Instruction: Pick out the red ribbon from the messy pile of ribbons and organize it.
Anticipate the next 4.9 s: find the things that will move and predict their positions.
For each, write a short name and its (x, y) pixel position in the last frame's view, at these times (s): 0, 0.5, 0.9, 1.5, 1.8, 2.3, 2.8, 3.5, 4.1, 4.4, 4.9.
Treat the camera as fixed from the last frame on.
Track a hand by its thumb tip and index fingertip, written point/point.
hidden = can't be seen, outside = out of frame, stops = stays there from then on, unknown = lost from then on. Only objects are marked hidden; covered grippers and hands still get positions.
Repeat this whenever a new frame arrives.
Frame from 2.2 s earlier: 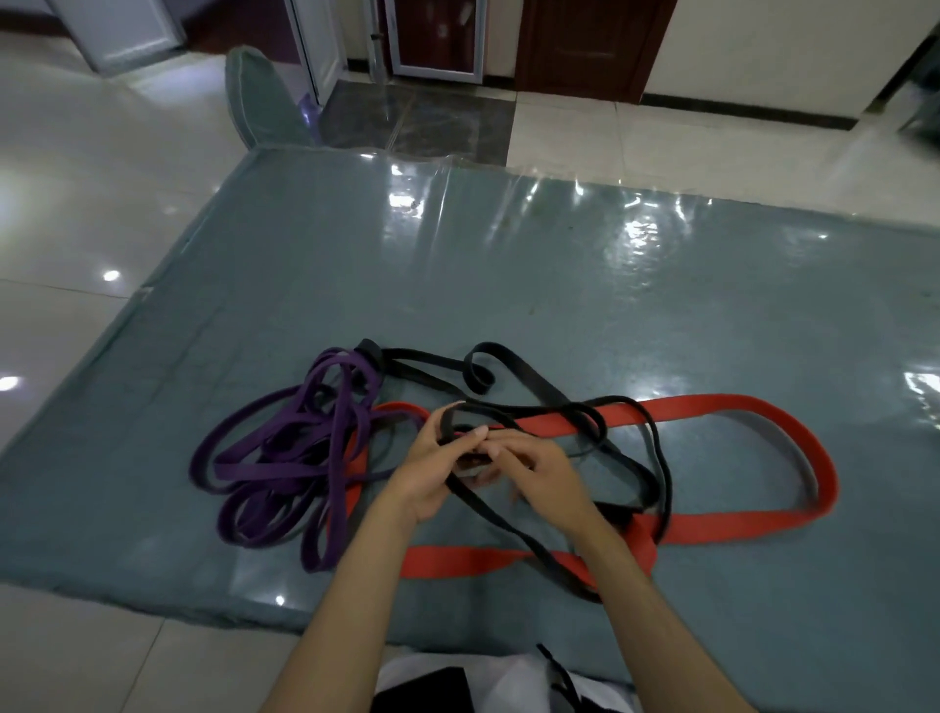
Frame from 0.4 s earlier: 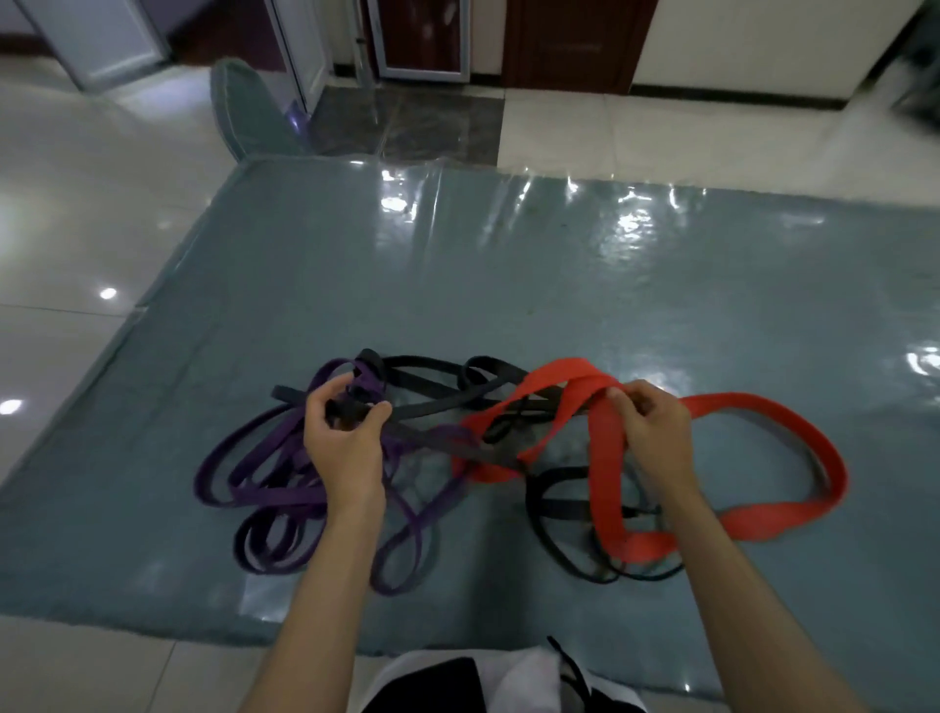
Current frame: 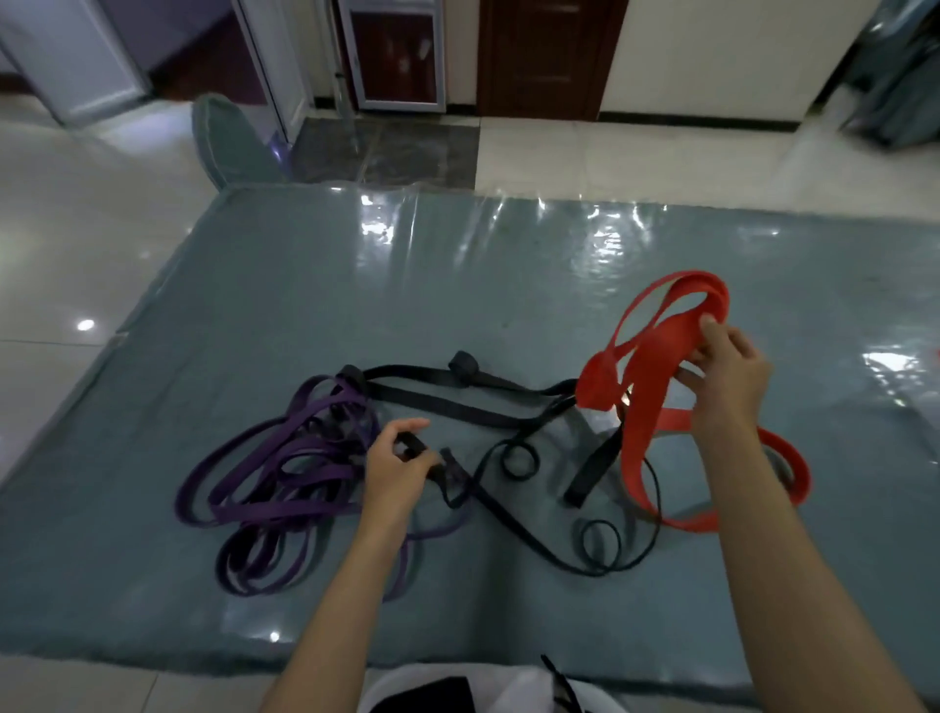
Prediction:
red ribbon: (658, 375) (693, 294) (727, 304) (766, 350) (837, 348) (790, 382) (793, 386) (829, 368) (820, 402) (797, 421) (795, 443)
black ribbon: (499, 441) (548, 430) (548, 439) (548, 439) (548, 439) (548, 439) (551, 437) (587, 428) (583, 437) stops
left hand: (434, 455)/(431, 427) (569, 476)/(552, 431) (702, 444)/(626, 371) (692, 333)/(667, 334) (725, 328)/(698, 319) (772, 333)/(741, 314) (621, 451)/(609, 473) (715, 446)/(659, 430) (659, 429)/(674, 438) (669, 442)/(683, 450) (742, 492)/(704, 474)
right hand: (701, 318)/(700, 332) (749, 250)/(736, 252) (763, 255)/(747, 259) (828, 370)/(829, 367) (806, 370)/(746, 384) (720, 401)/(709, 389) (780, 364)/(794, 360) (815, 338)/(775, 325) (804, 389)/(793, 389) (823, 394)/(803, 399) (827, 453)/(812, 454)

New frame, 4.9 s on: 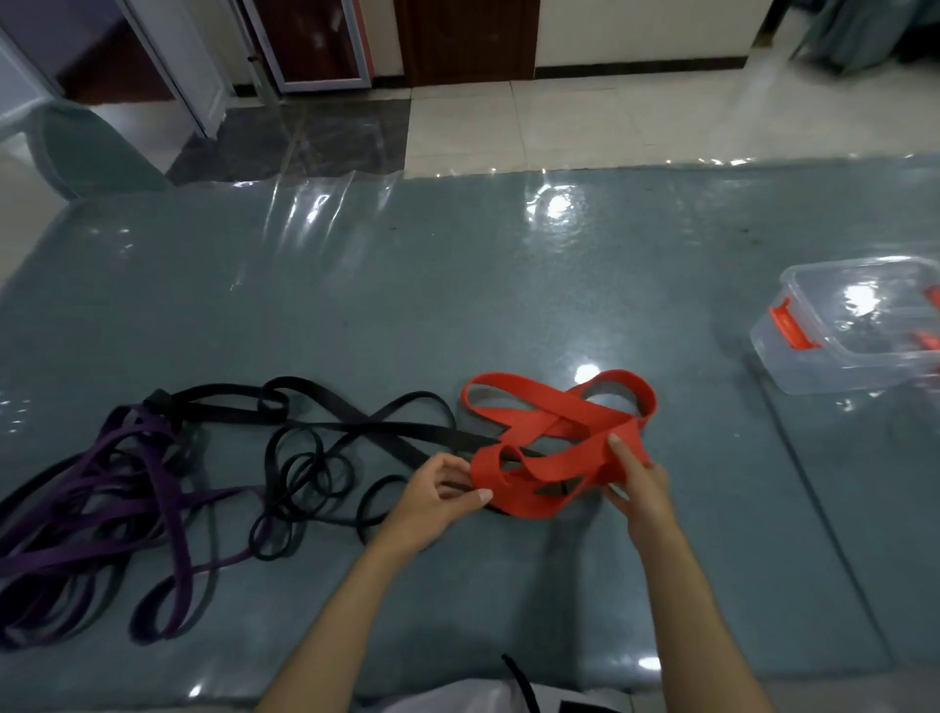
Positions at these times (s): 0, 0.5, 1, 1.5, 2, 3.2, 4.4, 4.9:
red ribbon: (558, 438) (582, 411) (569, 400) (565, 421) (580, 453) outside outside outside
black ribbon: (331, 456) (347, 438) (346, 446) (341, 452) (337, 458) (371, 457) stops
left hand: (494, 498)/(470, 480) (514, 461)/(534, 421) (492, 471)/(489, 454) (450, 484)/(471, 464) (446, 519)/(461, 490) (873, 650)/(837, 590) outside outside
right hand: (612, 440)/(608, 441) (656, 410)/(644, 413) (609, 393)/(615, 382) (605, 464)/(568, 386) (587, 476)/(594, 430) (887, 669)/(914, 637) outside outside

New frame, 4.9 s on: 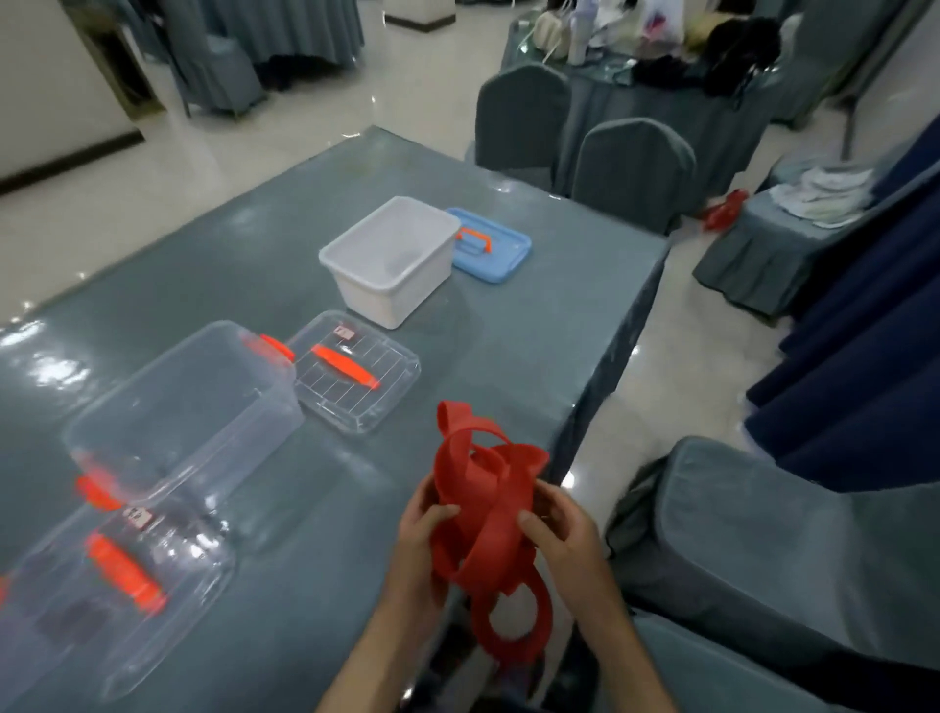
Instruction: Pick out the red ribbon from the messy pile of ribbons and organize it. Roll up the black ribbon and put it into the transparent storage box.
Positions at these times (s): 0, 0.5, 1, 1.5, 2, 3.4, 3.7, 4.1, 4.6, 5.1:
red ribbon: (488, 515) (545, 407) (502, 325) (498, 348) (467, 324) stops
left hand: (465, 518)/(466, 474) (534, 386)/(519, 357) (487, 311)/(475, 289) (490, 354)/(466, 344) (485, 424)/(469, 436) outside unknown
right hand: (515, 515)/(519, 486) (577, 390)/(574, 370) (532, 299)/(518, 284) (529, 303)/(514, 294) (503, 353)/(488, 368) outside unknown

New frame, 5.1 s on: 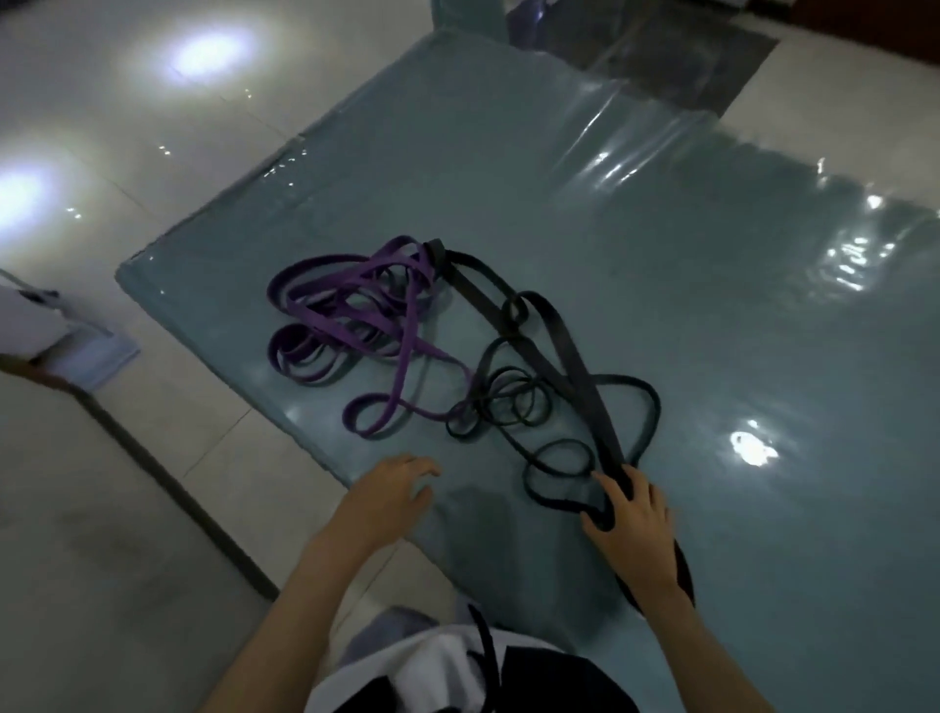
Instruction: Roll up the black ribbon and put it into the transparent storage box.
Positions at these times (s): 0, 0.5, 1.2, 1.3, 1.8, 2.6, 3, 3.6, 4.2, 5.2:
black ribbon: (551, 390) (543, 392) (534, 401) (536, 402) (549, 429) (646, 549) (637, 534) outside outside outside
left hand: (427, 486)/(435, 472) (462, 348)/(485, 320) (488, 319)/(503, 301) (487, 329)/(498, 312) (514, 365)/(516, 354) (548, 481)/(617, 468) (570, 464)/(575, 471) outside outside outside
right hand: (586, 528)/(599, 487) (577, 505)/(582, 480) (542, 505)/(575, 480) (548, 501)/(577, 482) (605, 555)/(629, 538) outside outside outside outside outside

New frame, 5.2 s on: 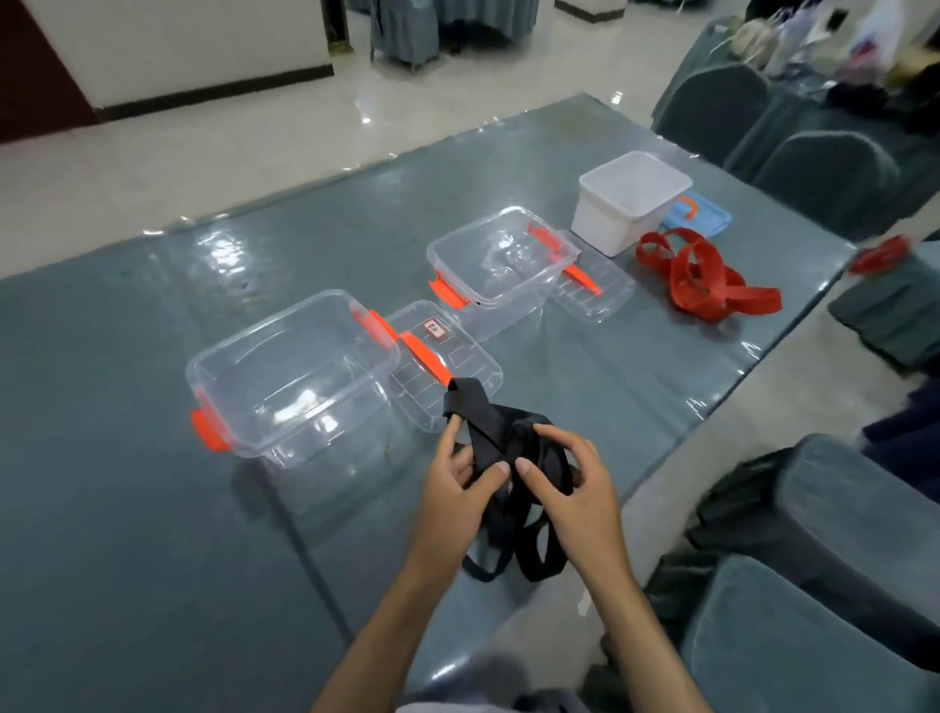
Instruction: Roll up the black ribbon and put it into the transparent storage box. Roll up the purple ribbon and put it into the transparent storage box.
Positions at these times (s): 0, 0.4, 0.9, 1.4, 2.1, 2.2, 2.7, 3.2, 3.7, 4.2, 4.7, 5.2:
black ribbon: (508, 470) (529, 416) (608, 351) (581, 384) (578, 370) stops
left hand: (499, 469)/(463, 413) (529, 392)/(491, 359) (615, 325)/(577, 302) (588, 379)/(565, 379) (434, 568)/(423, 561) (393, 637)/(382, 635) outside outside outside unknown
right hand: (520, 461)/(533, 430) (545, 385)/(549, 358) (635, 312)/(632, 289) (611, 365)/(606, 352) (492, 484)/(488, 481) (449, 534)/(445, 530) outside outside outside outside outside outside

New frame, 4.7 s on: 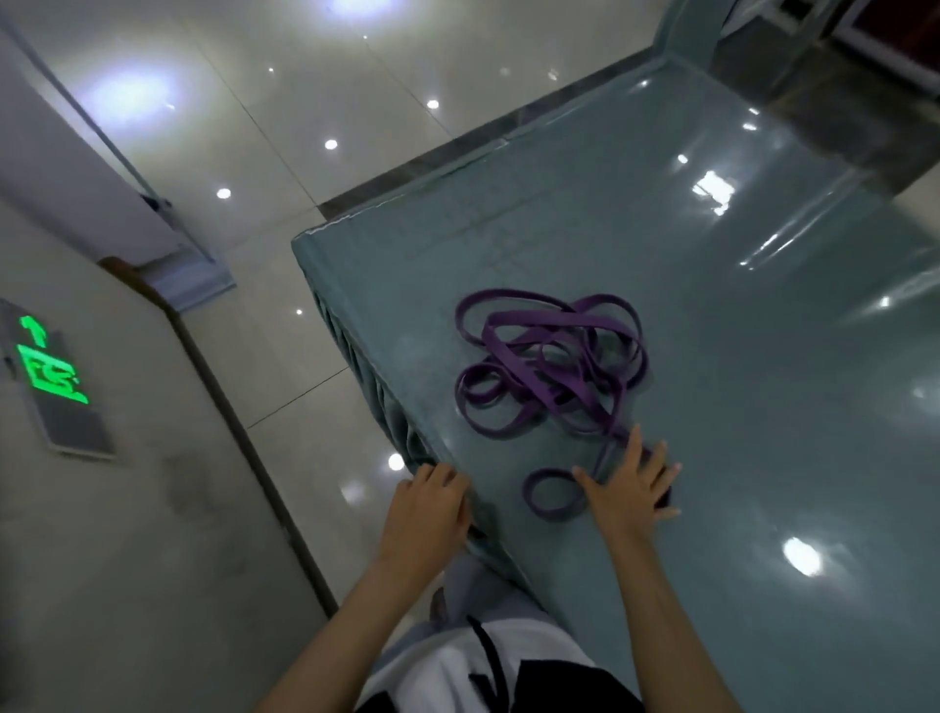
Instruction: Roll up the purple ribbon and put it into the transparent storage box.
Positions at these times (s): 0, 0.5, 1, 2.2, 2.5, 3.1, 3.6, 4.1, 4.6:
purple ribbon: (552, 375) (556, 376) (556, 378) (581, 489) (692, 661) outside outside outside outside
left hand: (458, 505)/(463, 495) (501, 393)/(512, 326) (494, 366)/(522, 322) (572, 504)/(642, 459) (728, 692)/(834, 655) outside unknown
right hand: (571, 471)/(637, 429) (604, 454)/(621, 452) (565, 442)/(597, 434) (564, 528)/(615, 522) outside outside unknown

